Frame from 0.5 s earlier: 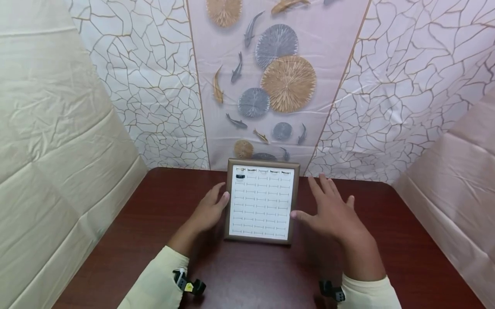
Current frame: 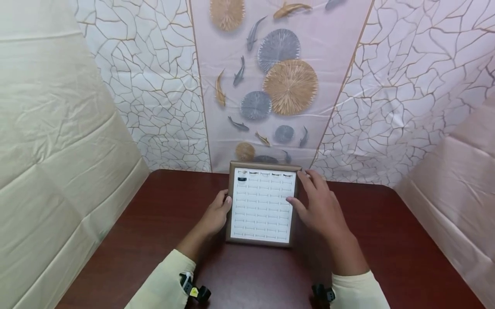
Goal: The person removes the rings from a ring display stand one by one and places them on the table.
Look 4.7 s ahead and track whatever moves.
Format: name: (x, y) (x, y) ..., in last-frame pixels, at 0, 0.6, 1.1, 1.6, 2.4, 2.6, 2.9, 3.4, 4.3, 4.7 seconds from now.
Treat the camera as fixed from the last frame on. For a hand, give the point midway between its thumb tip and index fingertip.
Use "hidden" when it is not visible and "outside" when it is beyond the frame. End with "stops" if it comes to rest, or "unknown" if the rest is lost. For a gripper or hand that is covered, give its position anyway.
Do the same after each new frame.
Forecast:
dark gold band ring: (288, 176) (288, 175) (288, 176) (289, 175) (304, 186) (312, 191) (317, 203) (322, 225) (323, 233) (323, 233)
right hand: (298, 184) (292, 176) (294, 176) (297, 177) (311, 188) (318, 192) (323, 203) (329, 224) (330, 232) (327, 220)

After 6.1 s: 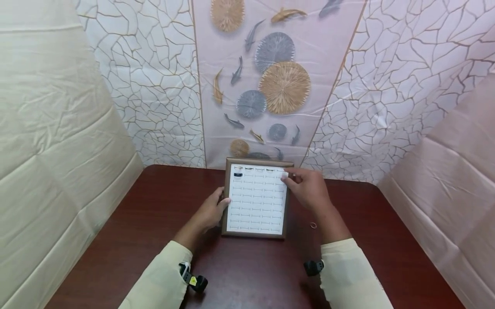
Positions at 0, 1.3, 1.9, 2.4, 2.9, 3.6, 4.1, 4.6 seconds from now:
dark gold band ring: (270, 170) (270, 170) (272, 170) (287, 175) (304, 184) (308, 211) (305, 222) (304, 222)
right hand: (287, 173) (274, 171) (276, 171) (292, 177) (309, 184) (314, 212) (311, 222) (310, 225)

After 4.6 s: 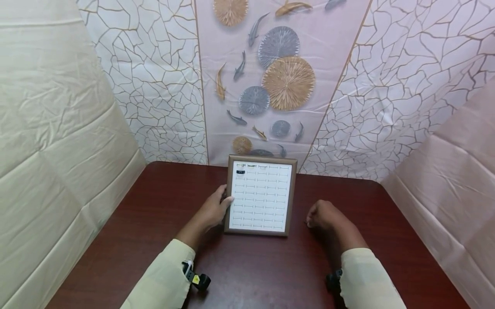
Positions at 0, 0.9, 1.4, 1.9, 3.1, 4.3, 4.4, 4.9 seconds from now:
right hand: (313, 223) (313, 212) (304, 194) (299, 178) (272, 168) (271, 168) (272, 169) (276, 172)

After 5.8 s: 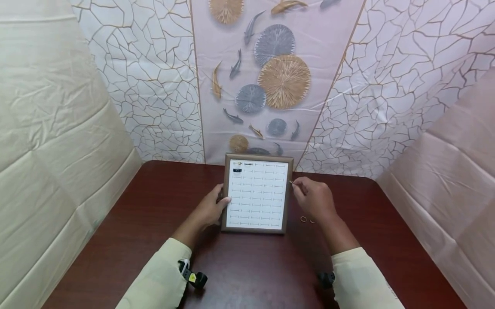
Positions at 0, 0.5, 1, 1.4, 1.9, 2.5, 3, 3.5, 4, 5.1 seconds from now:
thin silver ring: (292, 183) (303, 192) (310, 214) (313, 224) (312, 226) (312, 226) (313, 226) (313, 226) (313, 226) hidden
right hand: (299, 184) (311, 194) (315, 216) (320, 223) (320, 227) (319, 226) (317, 219) (307, 203) (297, 190) (276, 180)

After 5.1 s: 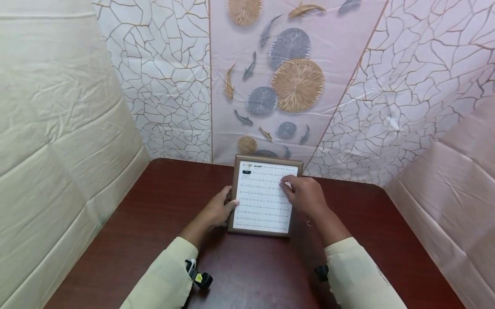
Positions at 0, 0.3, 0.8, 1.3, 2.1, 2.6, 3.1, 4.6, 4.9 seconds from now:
dark patterned band ring: (258, 166) (258, 166) (258, 166) (257, 166) (257, 167) (258, 167) (266, 170) (309, 197) (310, 206)
right hand: (286, 183) (277, 177) (268, 171) (262, 167) (263, 168) (264, 167) (271, 171) (314, 198) (316, 205)

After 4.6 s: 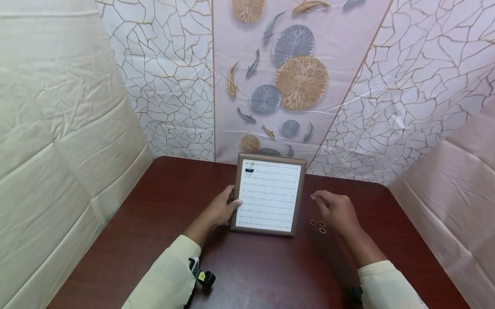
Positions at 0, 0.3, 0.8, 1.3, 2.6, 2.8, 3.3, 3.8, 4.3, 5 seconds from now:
dark patterned band ring: (312, 197) (314, 205) (316, 222) (315, 228) (314, 229) (314, 229) hidden hidden hidden hidden
right hand: (318, 197) (320, 204) (321, 224) (320, 228) (305, 180) (291, 177) (267, 170) (257, 165) (255, 164) (261, 164)

